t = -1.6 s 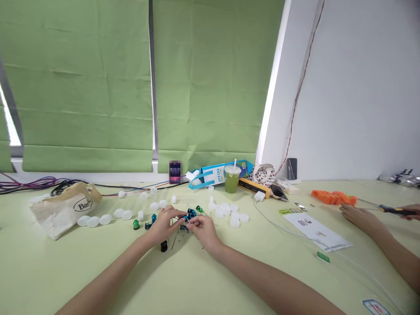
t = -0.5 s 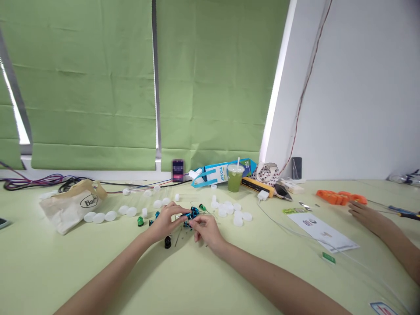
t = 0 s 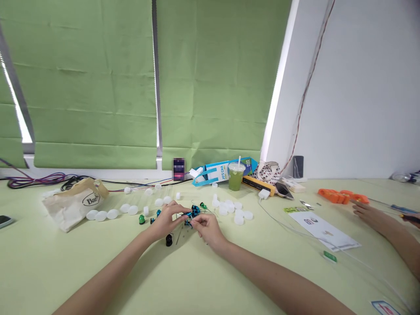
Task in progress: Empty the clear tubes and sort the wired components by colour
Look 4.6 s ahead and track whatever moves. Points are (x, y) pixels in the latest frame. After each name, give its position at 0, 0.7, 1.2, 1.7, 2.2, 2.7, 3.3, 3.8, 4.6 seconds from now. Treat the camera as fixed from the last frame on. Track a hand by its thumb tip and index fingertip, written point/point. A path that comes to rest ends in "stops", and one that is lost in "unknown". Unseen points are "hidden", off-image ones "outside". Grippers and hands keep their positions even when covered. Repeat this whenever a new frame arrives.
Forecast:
blue wired component: (190, 216) (190, 216) (189, 218) (172, 210) (167, 211) (158, 214) stops
blue wired component: (188, 224) (188, 224) (188, 224) (188, 224) (188, 224) (188, 222) (187, 223) (189, 215) (189, 214)
left hand: (189, 216)/(194, 212) (190, 217)/(195, 213) (189, 219)/(192, 218) (174, 211)/(172, 209) (172, 213)/(170, 211) (189, 224)/(191, 222) (189, 227)/(188, 223) (187, 216)/(187, 218) (186, 214)/(190, 214)
right hand: (191, 221)/(192, 226) (191, 222)/(194, 222) (193, 222)/(192, 223) (197, 229)/(193, 230) (199, 229)/(195, 232) (199, 228)/(195, 232) (197, 225)/(194, 229) (198, 221)/(194, 225) (198, 217)/(194, 221)

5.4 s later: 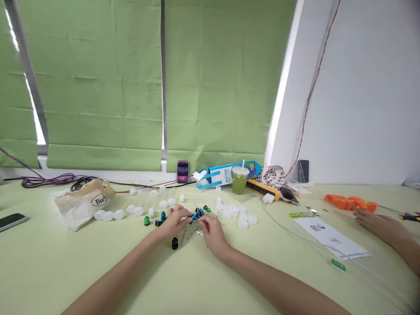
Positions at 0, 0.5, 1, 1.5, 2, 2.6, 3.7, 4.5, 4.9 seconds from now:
right hand: (202, 221)/(199, 227) (203, 223)/(197, 226) (197, 226)/(199, 229) (196, 226)/(202, 228) (197, 224)/(202, 227) (197, 222)/(198, 227) (199, 224)/(196, 228) (196, 228)/(198, 229) (196, 228)/(199, 228)

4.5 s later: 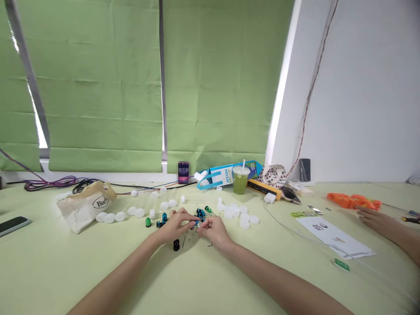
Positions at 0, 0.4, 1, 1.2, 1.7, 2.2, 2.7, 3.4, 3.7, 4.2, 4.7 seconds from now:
blue wired component: (197, 222) (196, 222) (195, 222) (194, 222) (185, 221) (173, 209) (164, 214) stops
left hand: (196, 222)/(202, 220) (196, 221)/(202, 220) (194, 221)/(200, 220) (193, 220)/(198, 220) (187, 216)/(191, 218) (174, 211)/(176, 211) (171, 217)/(170, 215) (183, 216)/(185, 208) (197, 221)/(199, 217) (189, 217)/(191, 216) (194, 221)/(189, 219)
right hand: (198, 229)/(199, 229) (197, 229)/(201, 228) (196, 228)/(195, 225) (198, 227)/(196, 225) (200, 229)/(196, 222) (204, 224)/(203, 218) (194, 244)/(199, 248) (192, 231)/(195, 238) (190, 236)/(195, 241) (193, 227)/(197, 231) (197, 221)/(197, 226)

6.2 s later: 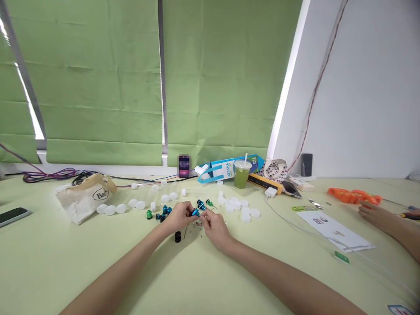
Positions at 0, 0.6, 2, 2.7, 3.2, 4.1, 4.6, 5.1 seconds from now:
right hand: (202, 217)/(202, 222) (201, 217)/(203, 221) (197, 223)/(201, 224) (199, 219)/(198, 220) (196, 223)/(200, 225) (196, 224)/(200, 225) (196, 222)/(201, 223) (198, 219)/(199, 224)

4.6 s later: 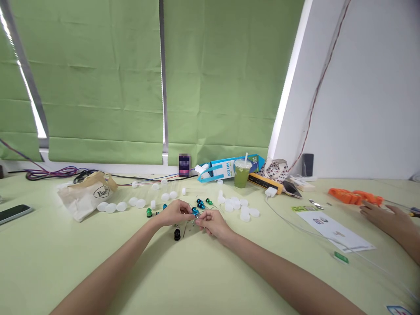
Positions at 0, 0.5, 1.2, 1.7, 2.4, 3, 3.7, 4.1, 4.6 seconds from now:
blue wired component: (196, 212) (195, 212) (195, 212) (195, 212) (187, 212) (175, 198) (173, 210) hidden hidden
left hand: (195, 217)/(193, 219) (195, 216)/(191, 217) (194, 219)/(191, 219) (195, 218)/(192, 220) (188, 215)/(187, 215) (178, 200)/(178, 198) (175, 202)/(175, 204) (181, 201)/(184, 201) (192, 213)/(196, 213)
right hand: (195, 220)/(200, 222) (197, 218)/(198, 222) (195, 222)/(199, 223) (196, 223)/(197, 219) (196, 223)/(197, 211) (201, 211)/(201, 220) (206, 209)/(205, 215) stops

